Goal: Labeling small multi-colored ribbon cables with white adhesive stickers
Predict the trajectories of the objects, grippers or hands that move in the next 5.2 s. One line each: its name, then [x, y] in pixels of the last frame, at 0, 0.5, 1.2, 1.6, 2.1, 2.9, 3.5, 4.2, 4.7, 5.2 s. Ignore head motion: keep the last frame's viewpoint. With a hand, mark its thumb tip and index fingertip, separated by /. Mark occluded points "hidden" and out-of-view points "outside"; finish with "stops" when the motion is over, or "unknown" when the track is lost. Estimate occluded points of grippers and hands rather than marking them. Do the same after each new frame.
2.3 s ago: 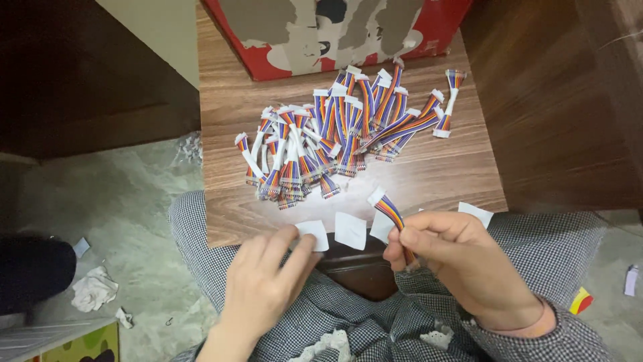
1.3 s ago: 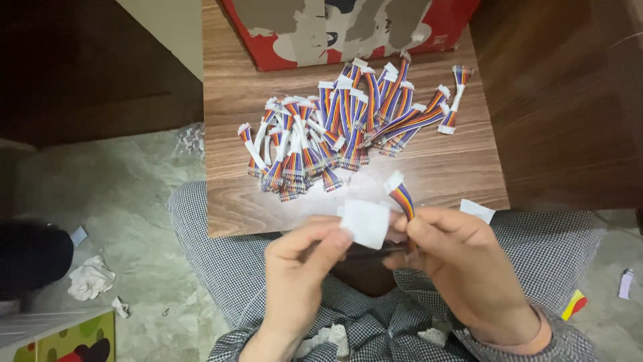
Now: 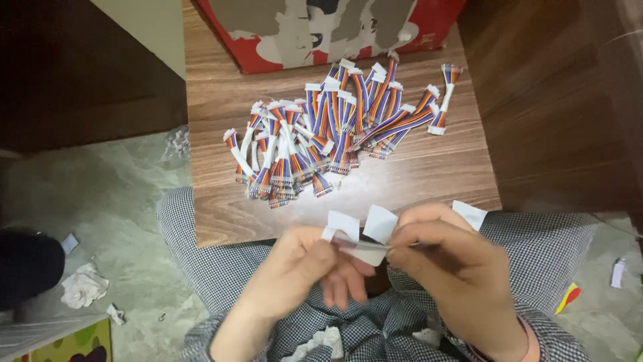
multi-colored ribbon cable: [370, 246] [365, 258] [386, 284] [389, 264] [382, 256] [369, 243] [271, 110] [275, 115] stops
white adhesive sticker: [364, 252] [369, 249] [392, 286] [394, 263] [382, 256] [370, 242] [271, 108] [274, 112] stops
multi-colored ribbon cable: [382, 127] [382, 127] [382, 127] [382, 127] [382, 127] [382, 127] [393, 119] [397, 181] [363, 250] [407, 244]
left hand: [341, 244]/[362, 266] [367, 276]/[380, 256] [370, 307]/[390, 290] [379, 282]/[382, 271] [372, 267]/[375, 256] [385, 255]/[374, 259] [276, 107]/[275, 129] [284, 125]/[277, 111] [371, 218]/[368, 186] [361, 259]/[353, 237]
right hand: [393, 260]/[392, 248] [397, 278]/[402, 275] [412, 284]/[402, 272] [412, 282]/[401, 264] [401, 272]/[388, 259] [396, 267]/[372, 263] [377, 138]/[374, 123] [416, 210]/[401, 185] [374, 263]/[351, 274] [412, 258]/[396, 270]

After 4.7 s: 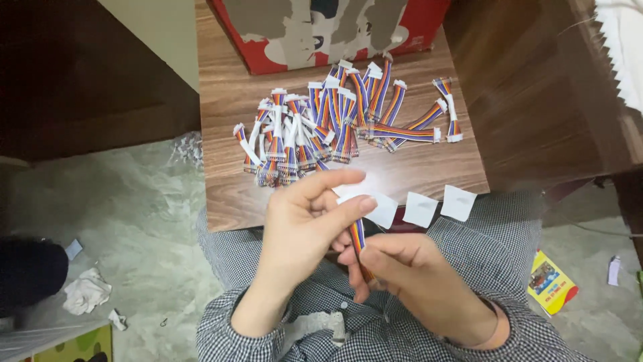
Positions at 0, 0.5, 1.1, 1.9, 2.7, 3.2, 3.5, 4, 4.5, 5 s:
multi-colored ribbon cable: [358, 239] [399, 236] [408, 228] [373, 235] [366, 255] [396, 277] [397, 268] [386, 266] [366, 230] [287, 117]
white adhesive sticker: [349, 193] [349, 193] [367, 229] [370, 249] [373, 248] [389, 279] [398, 266] [383, 246] [369, 228] [342, 180]
left hand: [364, 210]/[361, 182] [357, 250]/[349, 229] [391, 283]/[365, 227] [372, 246]/[365, 253] [372, 273]/[376, 267] [390, 307]/[388, 284] [387, 287]/[390, 265] [385, 267]/[370, 268] [376, 233]/[382, 230] [306, 109]/[289, 94]
right hand: [368, 251]/[347, 262] [403, 249]/[389, 261] [415, 238]/[398, 249] [387, 265]/[366, 246] [399, 280]/[391, 271] [410, 283]/[404, 272] [407, 280]/[400, 270] [398, 279]/[389, 259] [388, 248]/[382, 257] [435, 143]/[438, 132]

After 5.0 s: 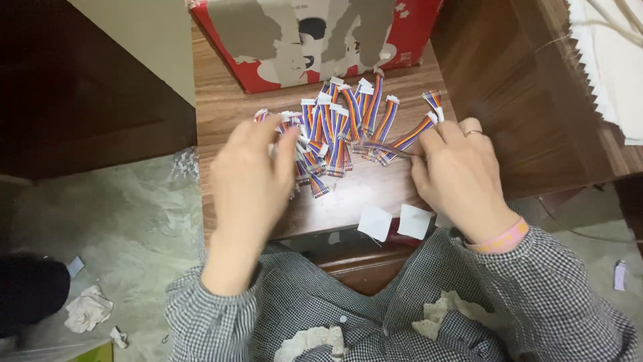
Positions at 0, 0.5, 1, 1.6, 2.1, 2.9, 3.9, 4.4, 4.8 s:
multi-colored ribbon cable: [279, 141] [307, 159] stops
white adhesive sticker: [329, 198] [307, 159] stops
multi-colored ribbon cable: [392, 150] [387, 222] [407, 244] [422, 235] [408, 231] [372, 247] [395, 290] [383, 282] [383, 280]
white adhesive sticker: [375, 222] [375, 222] [375, 222] [384, 241] [382, 252] [374, 255] [398, 288] [383, 283] [383, 281]
left hand: [296, 134]/[281, 121] [387, 222]/[382, 223] [378, 265]/[375, 248] [397, 271]/[389, 237] [372, 260]/[375, 249] [374, 223]/[377, 227] [392, 328]/[384, 304] [381, 290]/[381, 281] [382, 285]/[379, 276]
right hand: [421, 160]/[423, 151] [408, 217]/[394, 199] [419, 258]/[405, 267] [431, 239]/[410, 242] [415, 243]/[401, 232] [391, 272]/[388, 260] [411, 294]/[405, 284] [404, 288]/[396, 283] [400, 285]/[388, 279]

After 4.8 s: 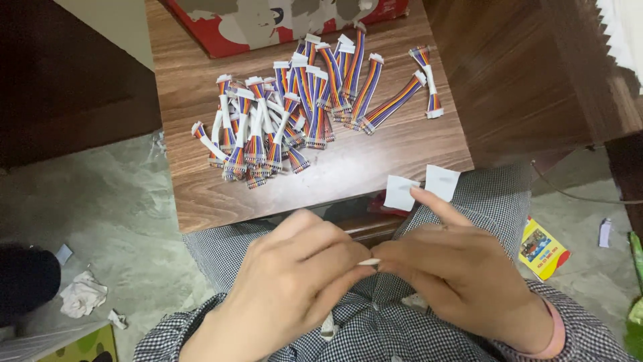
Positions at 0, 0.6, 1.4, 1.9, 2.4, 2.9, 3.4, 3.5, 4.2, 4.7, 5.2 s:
multi-colored ribbon cable: [370, 262] [306, 191] hidden hidden hidden hidden hidden hidden hidden hidden hidden
white adhesive sticker: [370, 262] [306, 192] hidden hidden hidden hidden hidden hidden hidden hidden hidden
multi-colored ribbon cable: [395, 103] [395, 103] [381, 159] [359, 232] [393, 246] [474, 200] [454, 206] [457, 205] [400, 220] [390, 216] [374, 246]
white adhesive sticker: [401, 193] [401, 193] [401, 193] [401, 193] [401, 193] [423, 183] [426, 200] [418, 204] [394, 236] [380, 219] [383, 230]
left hand: [368, 268]/[365, 259] [303, 186]/[308, 197] [324, 197]/[315, 146] [348, 201]/[364, 181] [387, 250]/[394, 247] [406, 205]/[418, 187] [424, 258]/[412, 208] [413, 267]/[394, 202] [399, 228]/[393, 231] [396, 222]/[380, 227] [362, 264]/[389, 242]
right hand: [389, 266]/[375, 260] [381, 195]/[368, 187] [399, 168]/[407, 144] [375, 251]/[353, 261] [400, 256]/[376, 262] [481, 214]/[462, 209] [463, 213]/[438, 222] [461, 216]/[438, 221] [406, 243]/[391, 220] [406, 244]/[398, 229] [407, 263]/[401, 252]

